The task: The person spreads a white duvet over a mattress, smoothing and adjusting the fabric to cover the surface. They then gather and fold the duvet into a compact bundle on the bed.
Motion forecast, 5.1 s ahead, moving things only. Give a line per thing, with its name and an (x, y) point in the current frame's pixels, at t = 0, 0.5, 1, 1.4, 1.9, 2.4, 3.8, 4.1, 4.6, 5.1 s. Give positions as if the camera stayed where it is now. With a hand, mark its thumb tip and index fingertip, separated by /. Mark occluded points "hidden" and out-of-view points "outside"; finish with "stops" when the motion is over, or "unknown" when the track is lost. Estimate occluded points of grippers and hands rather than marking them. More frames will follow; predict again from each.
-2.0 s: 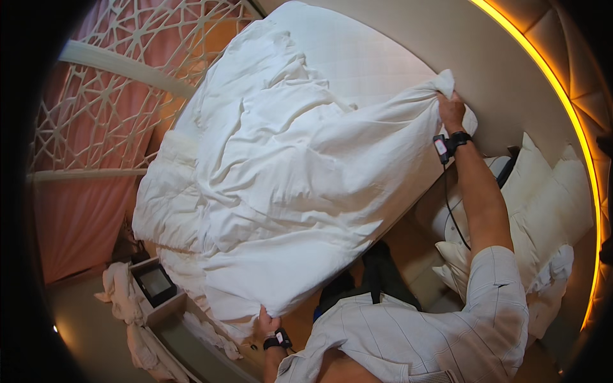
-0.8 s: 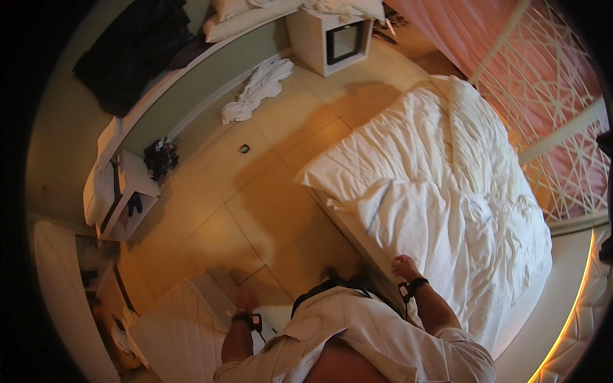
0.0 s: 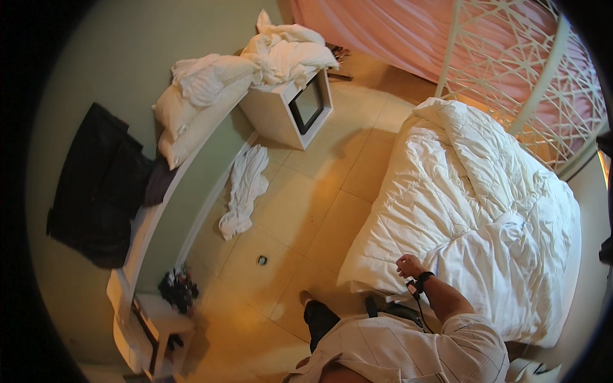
white duvet with blue-striped cover: (484, 235) (484, 235) (484, 235) (484, 235) (484, 235) (484, 235) (484, 235) (484, 235) (484, 235) (519, 253)
left hand: (313, 349)/(313, 351) (236, 281)/(238, 284) (246, 238)/(247, 241) (275, 186)/(273, 190) (321, 107)/(320, 112) (343, 92)/(342, 92) (472, 79)/(471, 83) (502, 94)/(501, 97) (528, 117)/(526, 118) (548, 134)/(546, 133)
right hand: (406, 266)/(406, 267) (377, 292)/(379, 292) (370, 215)/(370, 219) (384, 187)/(382, 191) (383, 173)/(380, 174) (431, 114)/(429, 115) (485, 118)/(484, 119) (508, 131)/(507, 133) (523, 145)/(521, 146) (538, 183)/(535, 181)

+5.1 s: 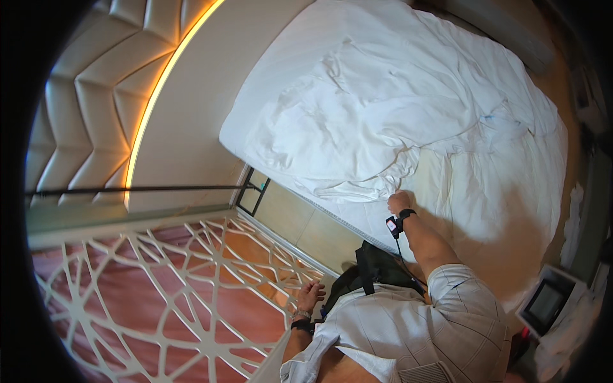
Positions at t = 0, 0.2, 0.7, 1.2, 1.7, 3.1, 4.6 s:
white duvet with blue-striped cover: (388, 120) (394, 125) (407, 118) (404, 121) (410, 112) (407, 105) (404, 116)
left hand: (318, 282)/(320, 283) (316, 249)/(319, 250) (340, 189)/(340, 195) (328, 188)/(327, 191) (307, 206)/(314, 205) (296, 162)/(297, 155) (375, 184)/(381, 176)
right hand: (387, 192)/(388, 198) (369, 210)/(368, 212) (329, 218)/(334, 224) (404, 138)/(402, 138) (366, 156)/(365, 159) (421, 157)/(419, 155) (453, 159)/(445, 163)

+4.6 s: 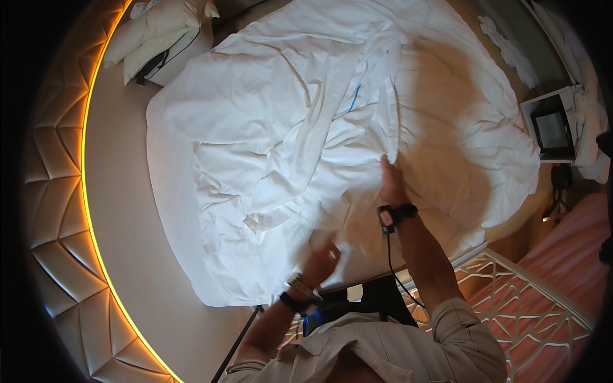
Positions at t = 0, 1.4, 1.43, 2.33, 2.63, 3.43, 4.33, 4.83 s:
white duvet with blue-striped cover: (306, 139) (320, 153) (321, 152) (331, 164) (328, 174) (308, 180) (319, 188) (326, 187)
left hand: (339, 253)/(337, 242) (385, 269)/(384, 248) (383, 271)/(382, 253) (344, 267)/(337, 256) (324, 257)/(328, 259) (336, 246)/(344, 249) (360, 261)/(356, 255) (394, 252)/(396, 258)
right hand: (383, 157)/(378, 163) (381, 251)/(378, 228) (379, 258)/(375, 232) (347, 298)/(345, 289) (336, 290)/(341, 285) (367, 294)/(351, 281) (413, 217)/(394, 224) (426, 242)/(414, 233)

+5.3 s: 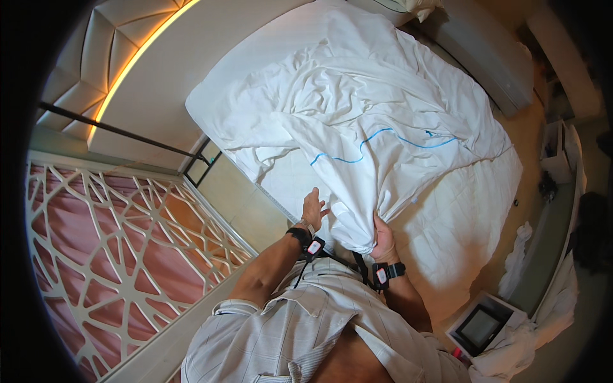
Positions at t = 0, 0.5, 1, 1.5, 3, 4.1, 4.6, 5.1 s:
white duvet with blue-striped cover: (354, 124) (349, 125) (346, 127) (341, 130) (326, 123) stops
left hand: (316, 188)/(319, 192) (328, 185)/(334, 187) (314, 189)/(317, 189) (306, 203)/(307, 209) (336, 236)/(326, 238) (305, 205)/(306, 210) (310, 209)/(311, 213) (313, 202)/(319, 202)
right hand: (374, 211)/(359, 206) (384, 220)/(382, 208) (374, 204)/(359, 198) (356, 199)/(351, 190) (333, 178)/(326, 179) (332, 188)/(325, 186) (338, 187)/(335, 180) (334, 191)/(322, 194)

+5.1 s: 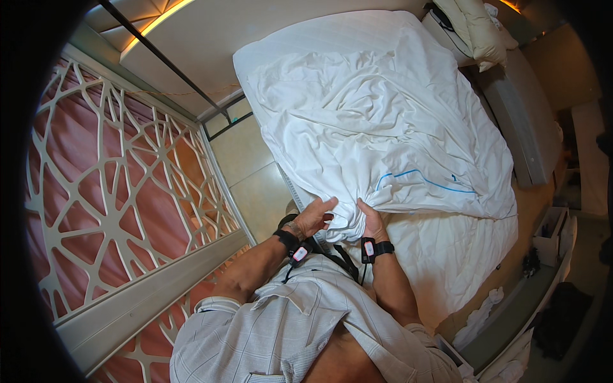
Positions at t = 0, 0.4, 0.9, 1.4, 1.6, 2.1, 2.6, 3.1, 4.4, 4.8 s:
white duvet with blue-striped cover: (378, 134) (379, 135) (377, 136) (376, 135) (377, 135) (380, 134) (380, 133) (376, 133) (392, 138) (404, 141)
left hand: (337, 202)/(340, 203) (341, 221)/(345, 218) (339, 229)/(338, 234) (341, 241)/(337, 248) (341, 245)/(336, 251) (343, 249)/(336, 255) (342, 248)/(340, 251) (335, 179)/(345, 184) (298, 183)/(304, 187) (303, 185)/(309, 190)
right hand: (358, 198)/(345, 197) (357, 199)/(349, 196) (364, 195)/(354, 192) (362, 192)/(345, 192) (360, 193)/(351, 190) (363, 189)/(355, 187) (370, 186)/(361, 185) (373, 207)/(362, 204) (361, 203)/(358, 193) (358, 198)/(352, 188)

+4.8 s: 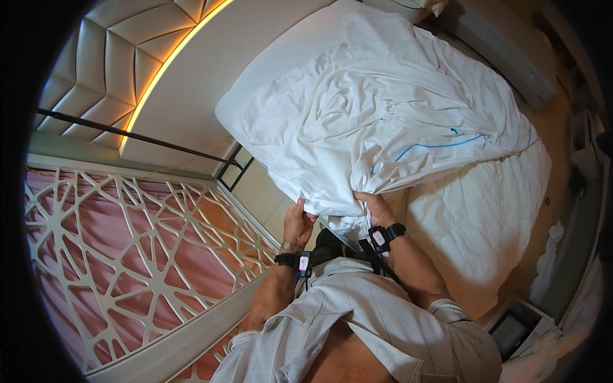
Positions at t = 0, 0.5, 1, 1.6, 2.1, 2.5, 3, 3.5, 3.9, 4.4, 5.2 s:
white duvet with blue-striped cover: (374, 120) (377, 119) (375, 120) (373, 123) (370, 123) (364, 122) (359, 127) (358, 128) (356, 127) (360, 127) (353, 130)
left hand: (300, 199)/(308, 201) (313, 190)/(320, 190) (343, 210)/(346, 215) (342, 229)/(344, 230) (359, 245)/(352, 250) (333, 203)/(351, 206) (317, 193)/(325, 190) (330, 198)/(331, 195) (336, 208)/(336, 200) (339, 209)/(338, 204) (345, 217)/(346, 212)
right hand: (353, 191)/(347, 184) (355, 201)/(351, 193) (358, 198)/(348, 199) (353, 191)/(343, 193) (347, 185)/(342, 186) (356, 185)/(344, 189) (356, 193)/(350, 189) (353, 190)/(343, 191) (346, 190)/(340, 191) (351, 193)/(349, 193) (350, 189)/(342, 191)

